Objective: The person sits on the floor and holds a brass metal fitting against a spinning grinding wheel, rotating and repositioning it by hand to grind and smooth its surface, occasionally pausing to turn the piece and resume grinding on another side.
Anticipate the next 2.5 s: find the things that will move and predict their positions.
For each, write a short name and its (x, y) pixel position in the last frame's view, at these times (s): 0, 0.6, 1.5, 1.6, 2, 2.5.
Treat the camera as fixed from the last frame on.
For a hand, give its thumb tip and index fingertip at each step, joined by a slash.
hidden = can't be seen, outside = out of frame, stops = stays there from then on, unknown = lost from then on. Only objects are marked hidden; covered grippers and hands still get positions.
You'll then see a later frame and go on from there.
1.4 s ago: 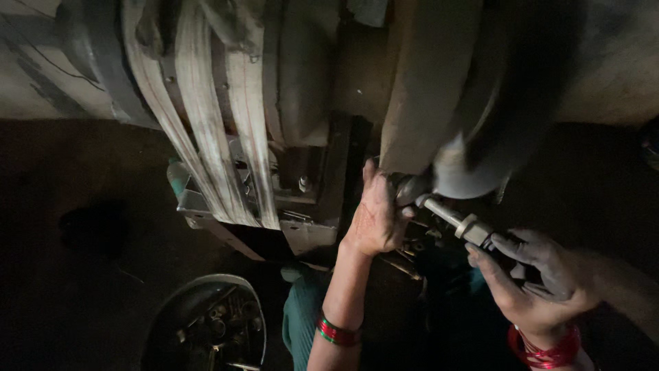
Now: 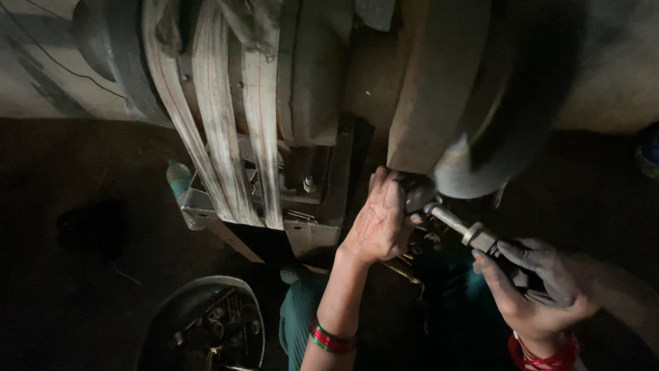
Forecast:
left hand: (416, 220)/(409, 182) (416, 211)/(404, 174) (423, 210)/(401, 171) (426, 213)/(401, 172) (420, 222)/(391, 180) (423, 224)/(405, 181)
right hand: (477, 264)/(575, 256) (488, 253)/(528, 230) (497, 250)/(532, 231) (490, 257)/(518, 235) (474, 255)/(489, 230) (466, 237)/(499, 220)

